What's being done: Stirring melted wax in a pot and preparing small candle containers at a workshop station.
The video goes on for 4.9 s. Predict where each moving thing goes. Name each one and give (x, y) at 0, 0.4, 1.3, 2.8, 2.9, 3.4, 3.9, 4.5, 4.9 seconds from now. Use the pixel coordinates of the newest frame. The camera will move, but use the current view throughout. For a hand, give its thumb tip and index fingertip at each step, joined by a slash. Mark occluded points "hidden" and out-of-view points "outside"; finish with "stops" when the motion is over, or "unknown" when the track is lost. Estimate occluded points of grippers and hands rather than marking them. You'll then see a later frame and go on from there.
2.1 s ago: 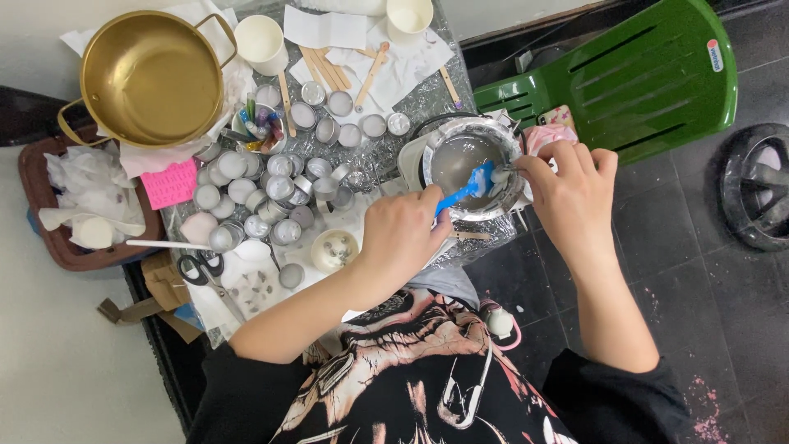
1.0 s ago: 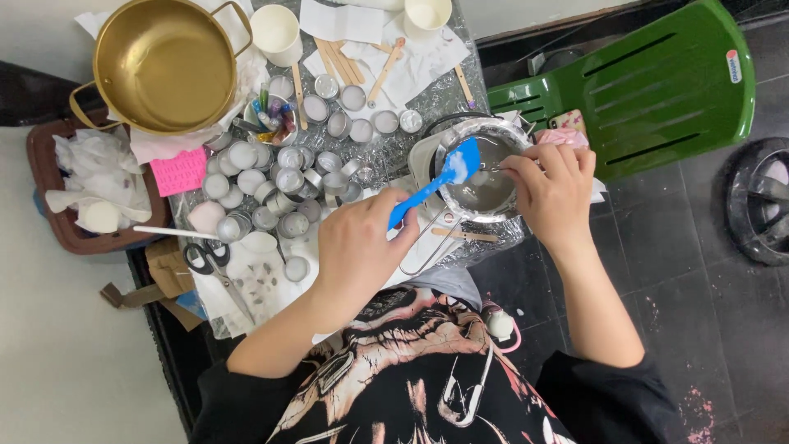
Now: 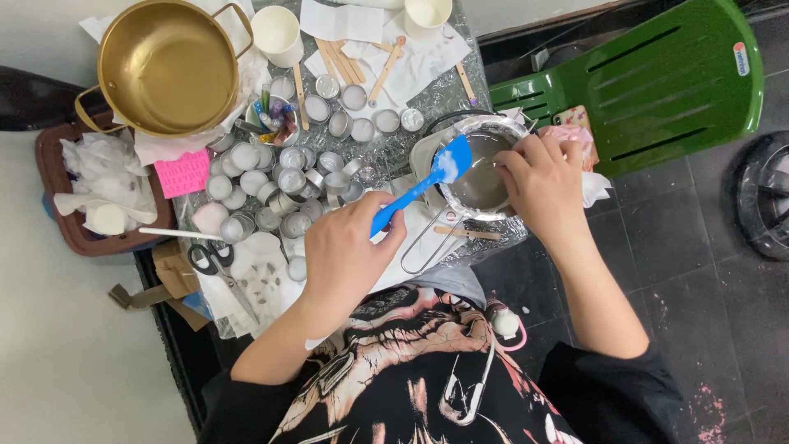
blue silicone spatula: (423, 186) (433, 176) (454, 190) (453, 188) (451, 186) (430, 178) (428, 173) (459, 183) (459, 182)
metal tweezers: (496, 165) (539, 159) (539, 184) (537, 179) (537, 179) (488, 190) (505, 157) (530, 179) (539, 185)
left hand: (398, 212)/(390, 206) (411, 200)/(406, 190) (439, 197)/(430, 189) (432, 201)/(425, 197) (428, 200)/(422, 198) (405, 202)/(400, 194) (401, 198)/(399, 188) (436, 196)/(429, 195) (445, 191)/(434, 187)
right hand: (500, 170)/(502, 161) (540, 163)/(545, 158) (537, 191)/(545, 179) (537, 183)/(541, 175) (539, 186)/(543, 176) (493, 193)/(496, 187) (508, 163)/(512, 153) (533, 185)/(537, 175) (535, 191)/(544, 179)

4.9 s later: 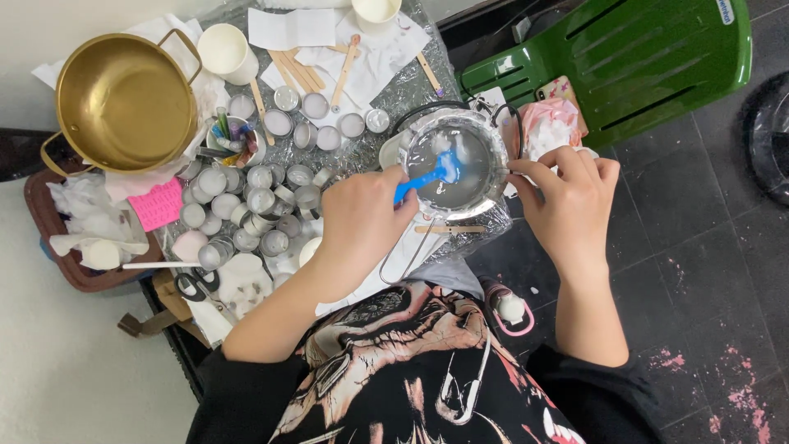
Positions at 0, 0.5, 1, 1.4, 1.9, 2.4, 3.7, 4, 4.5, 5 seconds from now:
blue silicone spatula: (425, 180) (427, 180) (425, 180) (422, 180) (413, 191) (412, 195) (394, 189) (388, 190) (376, 197) (265, 217)
metal tweezers: (510, 173) (510, 174) (500, 151) (483, 149) (480, 157) (477, 163) (467, 156) (485, 145) (495, 152) (380, 210)
left hand: (412, 191)/(401, 189) (412, 196)/(404, 190) (408, 197)/(401, 191) (406, 198)/(397, 194) (395, 212)/(388, 204) (393, 218)/(387, 209) (378, 213)/(368, 207) (371, 216)/(361, 205) (363, 221)/(354, 210) (268, 246)/(253, 233)
right hand: (508, 179)/(515, 167) (507, 180)/(513, 170) (502, 156)/(506, 151) (489, 157)/(492, 148) (488, 162)/(490, 154) (487, 165)/(486, 159) (471, 160)/(471, 154) (492, 144)/(497, 145) (509, 155)/(503, 151) (395, 210)/(384, 209)

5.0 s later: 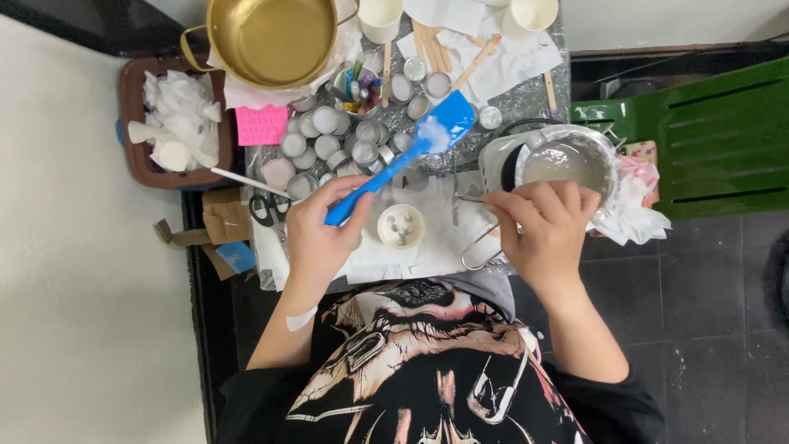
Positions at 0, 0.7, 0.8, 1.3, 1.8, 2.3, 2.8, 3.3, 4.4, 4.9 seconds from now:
blue silicone spatula: (399, 163) (351, 191) (383, 193) (522, 183) (536, 190) (530, 189) (536, 175) stops
metal tweezers: (483, 200) (475, 192) (546, 192) (644, 256) (626, 250) (617, 249) (631, 249) (575, 249) (408, 255) (331, 232)
white paper cup: (401, 227) (401, 227) (401, 227) (401, 227) (401, 227) (401, 227) (401, 227) (353, 224) (295, 231) (305, 234)
left hand: (369, 195)/(362, 178) (334, 223)/(324, 208) (360, 226)/(353, 208) (491, 199)/(489, 184) (514, 207)/(508, 170) (512, 205)/(502, 169) (412, 253)/(393, 188) (375, 245)/(334, 201) (310, 253)/(291, 214) (317, 261)/(304, 223)
right hand: (496, 205)/(491, 199) (484, 199)/(487, 188) (554, 197)/(557, 197) (649, 261)/(647, 259) (629, 254)/(632, 251) (619, 252)/(625, 248) (634, 256)/(639, 256) (569, 250)/(571, 246) (429, 261)/(420, 248) (335, 241)/(328, 233)

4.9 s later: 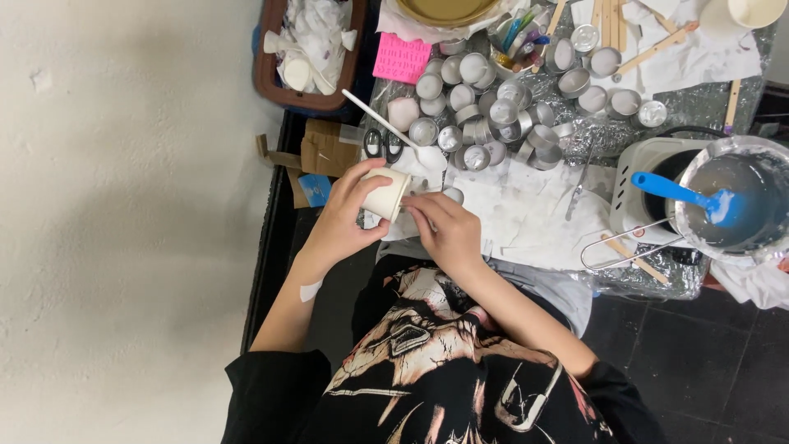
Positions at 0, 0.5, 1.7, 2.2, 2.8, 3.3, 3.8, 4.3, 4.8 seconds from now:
metal tweezers: (409, 200) (406, 190) (408, 185) (398, 193) (393, 204) (397, 209) (415, 206) (426, 199) (420, 191)
white paper cup: (386, 194) (378, 191) (385, 199) (385, 200) (387, 205) (390, 207) (399, 202) (369, 187) (361, 198)
left hand: (386, 224)/(387, 182) (376, 220)/(373, 176) (377, 231)/(372, 179) (377, 232)/(371, 180) (377, 238)/(373, 180) (381, 238)/(381, 183) (390, 224)/(389, 166) (372, 209)/(354, 152) (339, 201)/(359, 166)
right hand: (411, 210)/(407, 200) (421, 203)/(416, 192) (420, 198)/(419, 189) (415, 199)/(411, 189) (409, 213)/(407, 202) (410, 216)/(407, 208) (412, 214)/(412, 203) (441, 202)/(440, 196) (432, 200)/(429, 192)

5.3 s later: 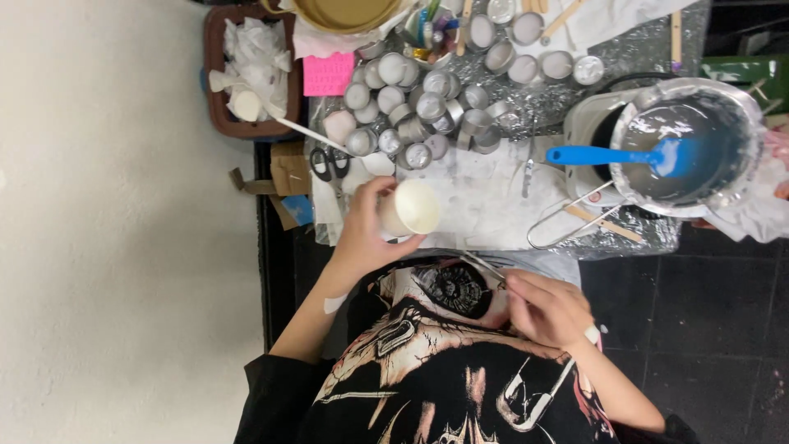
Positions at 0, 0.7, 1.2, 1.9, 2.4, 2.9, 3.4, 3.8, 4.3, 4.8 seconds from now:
blue silicone spatula: (619, 157) (619, 157) (618, 154) (688, 135) (652, 148) (638, 154) (636, 153) (636, 152) (620, 149) (606, 132)
metal tweezers: (487, 266) outside (746, 285) (728, 274) (721, 268) (741, 250) (717, 215) (721, 212) (716, 207) (617, 223)
white paper cup: (412, 207) (532, 217) stops
left hand: (421, 234)/(390, 181) (515, 225)/(518, 156) (592, 147)/(606, 135) (674, 140)/(680, 129) (622, 132)/(625, 128) (605, 135)/(613, 132) (605, 135)/(610, 131) (603, 134)/(611, 130) (584, 153)/(590, 142) (575, 137)/(579, 130)
right hand: (511, 283)/(515, 275) outside (749, 295)/(767, 293) (729, 283)/(747, 281) (721, 276)/(736, 274) (745, 258)/(763, 253) (731, 224)/(741, 216) (731, 215)/(737, 211) (737, 208)/(744, 204) (646, 226)/(647, 218)

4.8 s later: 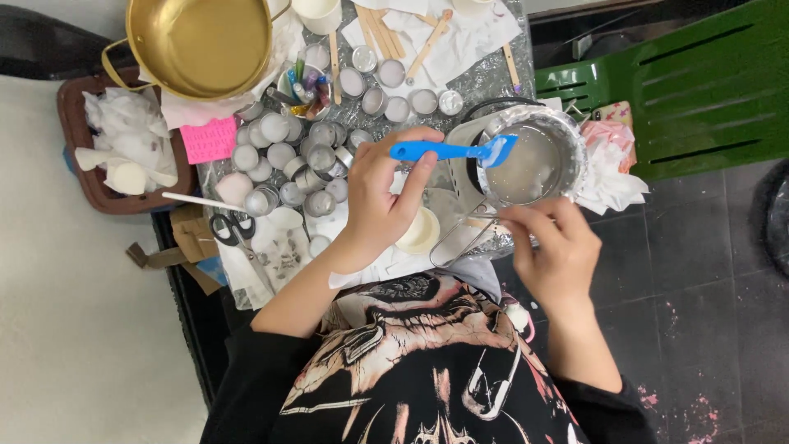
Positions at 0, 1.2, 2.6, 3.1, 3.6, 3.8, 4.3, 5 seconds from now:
blue silicone spatula: (452, 150) (486, 154) (476, 156) (464, 154) (476, 160) (473, 158) stops
metal tweezers: (489, 217) (595, 222) (578, 187) (548, 175) (557, 175) (557, 173) (562, 168) (572, 166)
left hand: (431, 157)/(433, 150) (470, 146)/(474, 136) (443, 146)/(451, 137) (442, 150)/(444, 141) (457, 154)/(461, 146) (453, 151)/(458, 144) (452, 148)/(459, 138) (445, 146)/(453, 138)
right hand: (511, 215)/(509, 209) (605, 230)/(616, 227) (583, 191)/(587, 180) (562, 180)/(556, 170) (569, 184)/(566, 169) (568, 180)/(569, 169) (573, 178)/(571, 165) (583, 173)/(580, 163)

